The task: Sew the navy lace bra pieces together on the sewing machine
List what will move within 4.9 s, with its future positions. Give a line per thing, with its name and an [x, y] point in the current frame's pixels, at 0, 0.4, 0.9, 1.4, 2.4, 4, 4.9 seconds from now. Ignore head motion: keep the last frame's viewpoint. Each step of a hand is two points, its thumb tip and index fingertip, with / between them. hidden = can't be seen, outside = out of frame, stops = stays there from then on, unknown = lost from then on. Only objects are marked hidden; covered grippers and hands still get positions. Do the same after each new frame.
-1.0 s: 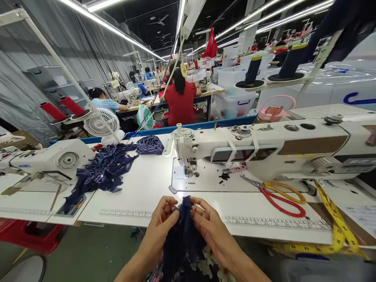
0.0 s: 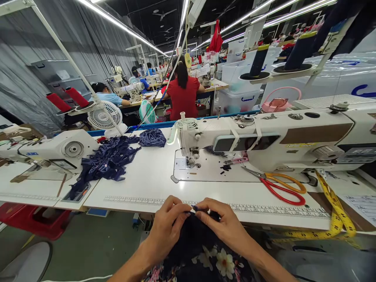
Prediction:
navy lace bra piece: [189, 239] [191, 236] [192, 233] [190, 224] [188, 221] [156, 163] [163, 158]
left hand: [184, 212]/[193, 209] [188, 208]/[189, 209] [191, 206]/[191, 204] [183, 195]/[184, 200] [183, 201]/[182, 207] [177, 177]/[182, 175] [181, 170]/[187, 168]
right hand: [197, 210]/[195, 214] [197, 208]/[194, 210] [198, 208]/[192, 208] [206, 212]/[200, 203] [197, 204]/[197, 210] unknown

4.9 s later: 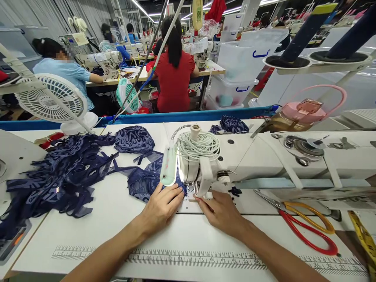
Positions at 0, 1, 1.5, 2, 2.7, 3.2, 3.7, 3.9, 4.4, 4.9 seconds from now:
navy lace bra piece: [150, 181] [149, 181] [148, 180] [147, 180] [147, 180] [146, 180] [146, 178] [146, 177] [145, 174] [146, 171]
left hand: [177, 201]/[186, 197] [173, 199]/[183, 198] [173, 199]/[184, 197] [173, 199]/[184, 196] [178, 199]/[185, 196] [178, 198]/[184, 196] [175, 193]/[186, 191] [176, 193]/[186, 189] [170, 191]/[181, 189] [171, 191]/[182, 188]
right hand: [201, 198]/[199, 203] [195, 196]/[187, 194] [194, 199]/[188, 195] [196, 198]/[187, 195] [201, 197]/[197, 195] unknown

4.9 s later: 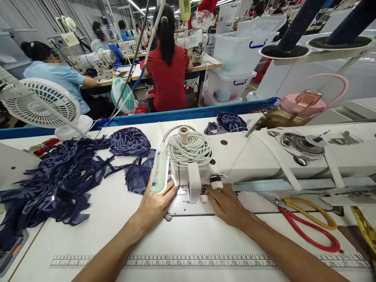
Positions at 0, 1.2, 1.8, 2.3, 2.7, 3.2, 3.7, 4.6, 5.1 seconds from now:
navy lace bra piece: [141, 175] [130, 203] outside [196, 266] [194, 276] [195, 272] [212, 269] outside outside
scissors with red and yellow handles: [298, 218] [298, 218] [298, 218] [298, 218] [298, 218] [298, 218] [290, 234] [269, 277] outside
left hand: [168, 193]/[179, 190] [152, 210]/[155, 212] [135, 257]/[142, 264] [187, 244]/[187, 241] [187, 256]/[185, 248] [188, 260]/[181, 251] [189, 250]/[188, 248] [192, 278]/[199, 280] outside
right hand: [209, 191]/[200, 186] [269, 230]/[262, 218] [194, 280]/[181, 257] [198, 265]/[183, 229] [192, 264]/[198, 256] [221, 244]/[212, 237] unknown

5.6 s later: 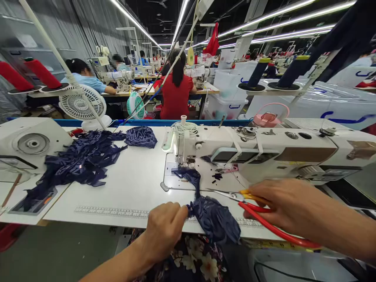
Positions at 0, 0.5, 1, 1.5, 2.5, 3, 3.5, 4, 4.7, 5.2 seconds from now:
navy lace bra piece: [209, 215] [186, 217] [146, 222] [159, 227] [160, 223] [162, 239] [157, 228] [161, 230] [160, 237] [110, 206]
scissors with red and yellow handles: [261, 210] [265, 201] [269, 201] stops
left hand: [181, 208]/[185, 210] [175, 204]/[177, 192] [134, 191]/[142, 190] [149, 198]/[152, 196] [159, 203]/[154, 202] [148, 231]/[151, 234] [159, 199]/[161, 203] [159, 198]/[161, 202] [145, 201]/[151, 203] unknown
right hand: [251, 204]/[259, 207] [256, 195]/[250, 193] [154, 236]/[146, 226] [158, 197]/[158, 201] [165, 195]/[163, 201] [170, 221]/[169, 225] [167, 198]/[165, 203] [166, 201]/[170, 208] [164, 205]/[162, 207] [120, 200]/[130, 200]

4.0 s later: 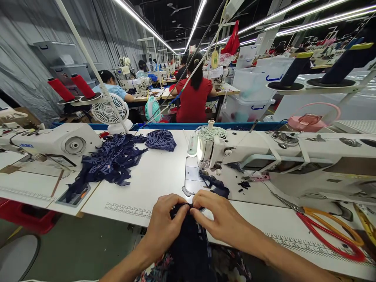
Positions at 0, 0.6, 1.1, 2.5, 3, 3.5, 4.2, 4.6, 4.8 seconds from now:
navy lace bra piece: [191, 239] [190, 245] [143, 208] [174, 192] [171, 194] [177, 190] [179, 184] stops
left hand: [186, 204]/[188, 208] [173, 206]/[177, 209] unknown
right hand: [195, 208]/[198, 216] [192, 212]/[189, 215] [152, 203]/[160, 204] unknown

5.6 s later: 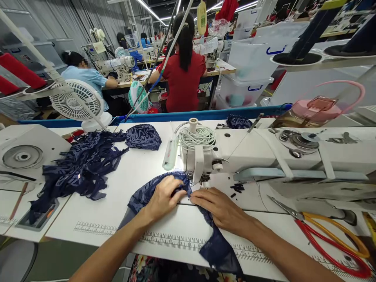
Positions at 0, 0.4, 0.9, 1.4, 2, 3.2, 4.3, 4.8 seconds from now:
navy lace bra piece: [162, 196] [164, 194] [166, 191] [167, 193] [168, 193] [167, 193] [170, 186] [171, 188]
left hand: [182, 187]/[184, 185] [180, 193]/[190, 195] [180, 187]/[189, 186] [182, 189]/[190, 188] [183, 193]/[190, 189] [174, 188]/[184, 189] [182, 190]/[190, 187] [183, 187]/[189, 186]
right hand: [206, 201]/[190, 203] [212, 203]/[194, 204] [212, 202]/[192, 197] [209, 209]/[190, 201] [210, 210]/[191, 205] [211, 213]/[203, 207] [197, 210]/[188, 201] [195, 207]/[184, 195]

